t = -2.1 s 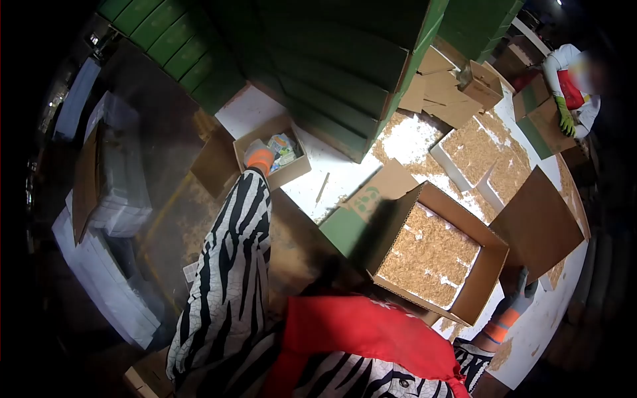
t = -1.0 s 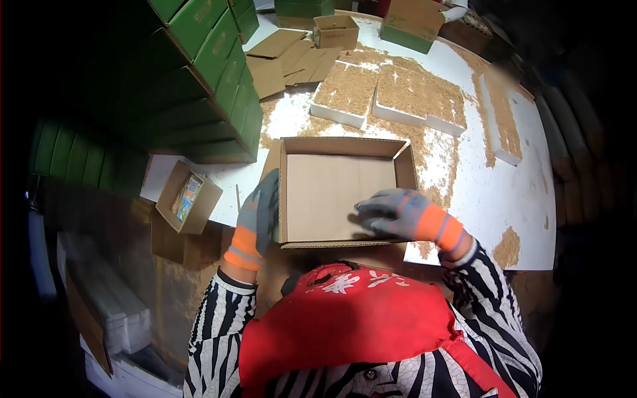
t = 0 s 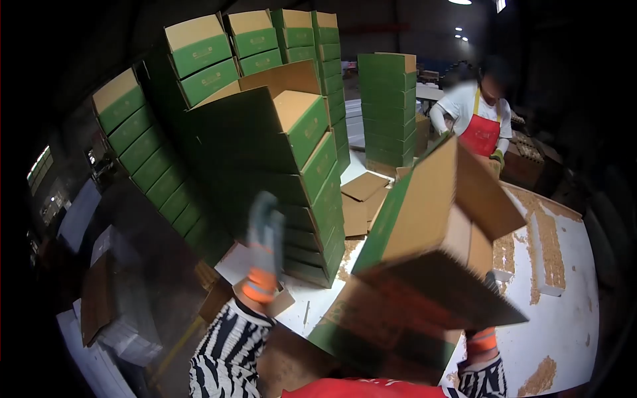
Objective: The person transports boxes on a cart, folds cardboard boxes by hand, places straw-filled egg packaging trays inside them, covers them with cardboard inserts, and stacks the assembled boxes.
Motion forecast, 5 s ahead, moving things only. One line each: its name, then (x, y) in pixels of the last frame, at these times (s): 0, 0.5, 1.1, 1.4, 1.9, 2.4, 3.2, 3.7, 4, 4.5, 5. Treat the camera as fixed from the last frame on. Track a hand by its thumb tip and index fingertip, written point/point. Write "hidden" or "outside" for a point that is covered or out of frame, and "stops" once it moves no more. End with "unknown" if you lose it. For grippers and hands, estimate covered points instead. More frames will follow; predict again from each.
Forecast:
green and brown cardboard box: (438, 239) (323, 49) (259, 66) (261, 75) stops
green and brown cardboard box: (383, 333) (383, 333) (383, 333) (383, 333) (394, 334) (429, 335) (419, 327) (393, 330) (387, 326) (393, 345) (393, 325)
left hand: (275, 225)/(270, 205) (200, 120)/(210, 112) (208, 121)/(212, 121) (209, 163)/(204, 150) (335, 307)/(330, 301) (371, 309)/(380, 304) (375, 293)/(376, 276) (375, 298)/(381, 310) (373, 317)/(364, 292) (366, 304)/(356, 295) (350, 294)/(360, 288)
right hand: (488, 290)/(479, 273) (362, 53)/(353, 51) (305, 67)/(312, 70) (356, 180)/(368, 156) (446, 339)/(468, 336) (474, 333)/(503, 305) (436, 379)/(452, 367) (412, 360)/(415, 337) (416, 330)/(428, 301) (457, 326)/(448, 327) (427, 379)/(428, 371)

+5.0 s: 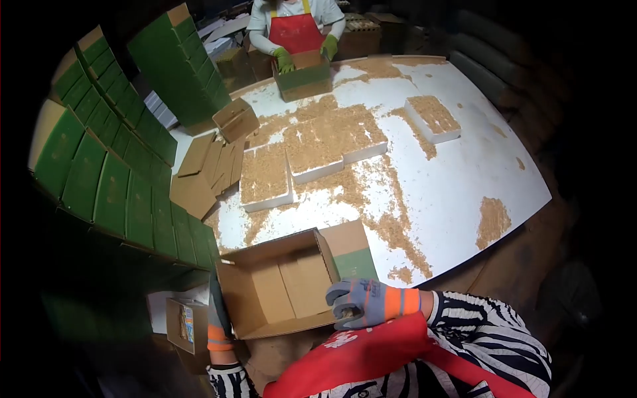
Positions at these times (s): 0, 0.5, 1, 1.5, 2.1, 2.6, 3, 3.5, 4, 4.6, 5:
green and brown cardboard box: (279, 284) (286, 288) (284, 283) (288, 270) (319, 310) (295, 270) stops
straw-filled white foam tray: (360, 134) (359, 134) (436, 236) (442, 234) (288, 275) (289, 274) (293, 277) (303, 272) (292, 274) stops
left hand: (218, 284)/(226, 270) (239, 287)/(238, 283) (237, 283)/(236, 281) (246, 279)/(249, 272) (229, 282)/(246, 277) (270, 294)/(250, 273) (281, 291)/(269, 271) (295, 276)/(274, 256) (194, 310)/(184, 298) (186, 324)/(180, 321) (178, 318)/(175, 319)
right hand: (347, 321)/(344, 311) (362, 159)/(366, 146) (458, 272)/(463, 255) (476, 260)/(469, 248) (315, 278)/(327, 237) (320, 270)/(330, 254) (323, 267)/(317, 251) (334, 254)/(320, 243) (244, 190)/(243, 189) (222, 203)/(217, 197) (265, 151)/(263, 141)

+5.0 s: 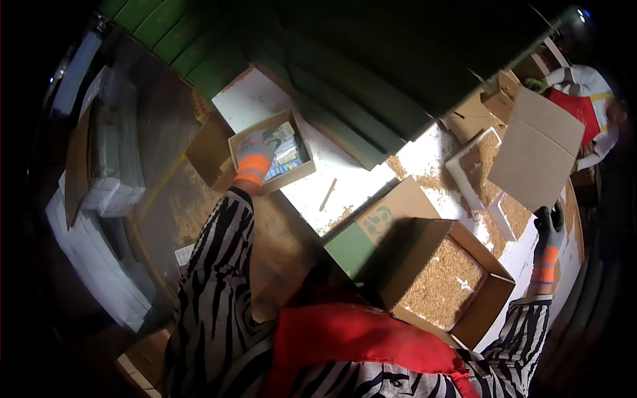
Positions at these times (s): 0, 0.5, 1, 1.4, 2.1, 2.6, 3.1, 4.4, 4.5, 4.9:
green and brown cardboard box: (448, 284) (448, 284) (452, 289) (437, 276) hidden hidden hidden hidden hidden hidden
green and brown cardboard box: (383, 229) (383, 229) (383, 229) (383, 229) (383, 229) (383, 229) (383, 229) (461, 308) (459, 300) (466, 312)
brown cardboard insert sheet: (538, 149) (582, 276) (453, 299) (442, 284) hidden hidden hidden hidden hidden hidden
small colorful card: (282, 142) (433, 222) hidden hidden hidden hidden hidden hidden hidden hidden
left hand: (275, 141)/(267, 136) (412, 231)/(433, 218) (432, 274)/(434, 248) (419, 277)/(408, 249) unknown
right hand: (545, 209)/(550, 200) (544, 335)/(554, 328) (466, 332)/(462, 325) (463, 304)/(474, 288) (595, 339)/(603, 303) unknown

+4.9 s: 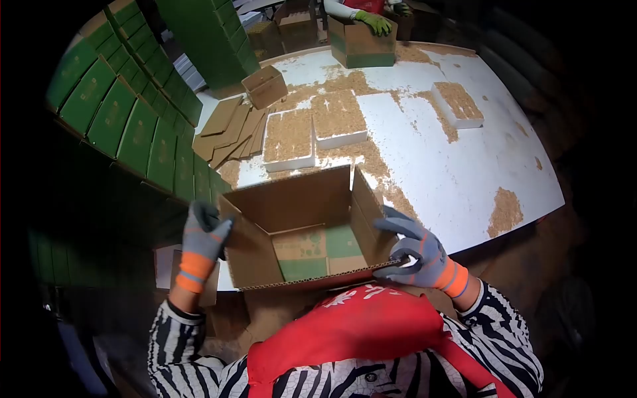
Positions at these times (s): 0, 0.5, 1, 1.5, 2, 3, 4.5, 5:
green and brown cardboard box: (304, 229) (281, 235) (307, 257) (295, 248) (299, 248) (295, 252) (311, 243) (308, 236)
straw-filled white foam tray: (338, 118) (338, 118) (338, 118) (338, 118) (338, 118) (458, 234) (310, 242) (311, 240)
brown cardboard insert sheet: hidden hidden hidden hidden hidden hidden (225, 150) (243, 138)
left hand: (233, 221)/(222, 215) (263, 241)/(254, 229) (252, 239)/(238, 237) (225, 247)/(251, 241) (248, 248)/(240, 239) (244, 247)/(244, 244) (229, 222)/(233, 214) (237, 151)/(242, 155)
right hand: (381, 277)/(391, 259) (313, 243)/(297, 212) (368, 207)/(358, 205) (355, 280)/(339, 249) (348, 150)/(348, 132) (479, 250)/(487, 245) (331, 228)/(341, 205) (332, 205)/(324, 196)

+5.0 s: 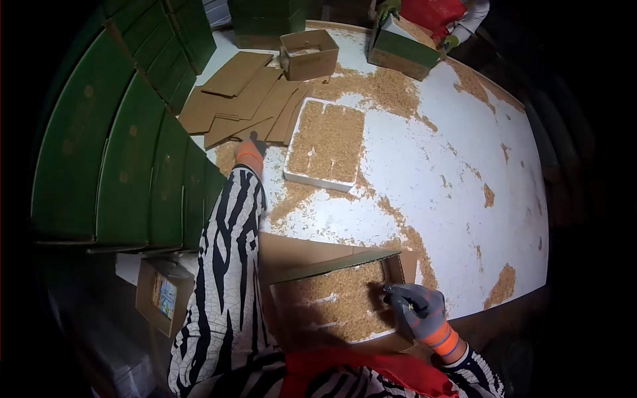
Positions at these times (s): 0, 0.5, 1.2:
brown cardboard insert sheet: (261, 117) (409, 152) (473, 218)
brown cardboard insert sheet: hidden (404, 174) (439, 150)
left hand: (247, 130)/(251, 136) (360, 183)/(357, 187) (167, 287)/(161, 284)
right hand: (399, 304)/(392, 289) (429, 213)/(427, 189) (472, 241)/(477, 232)

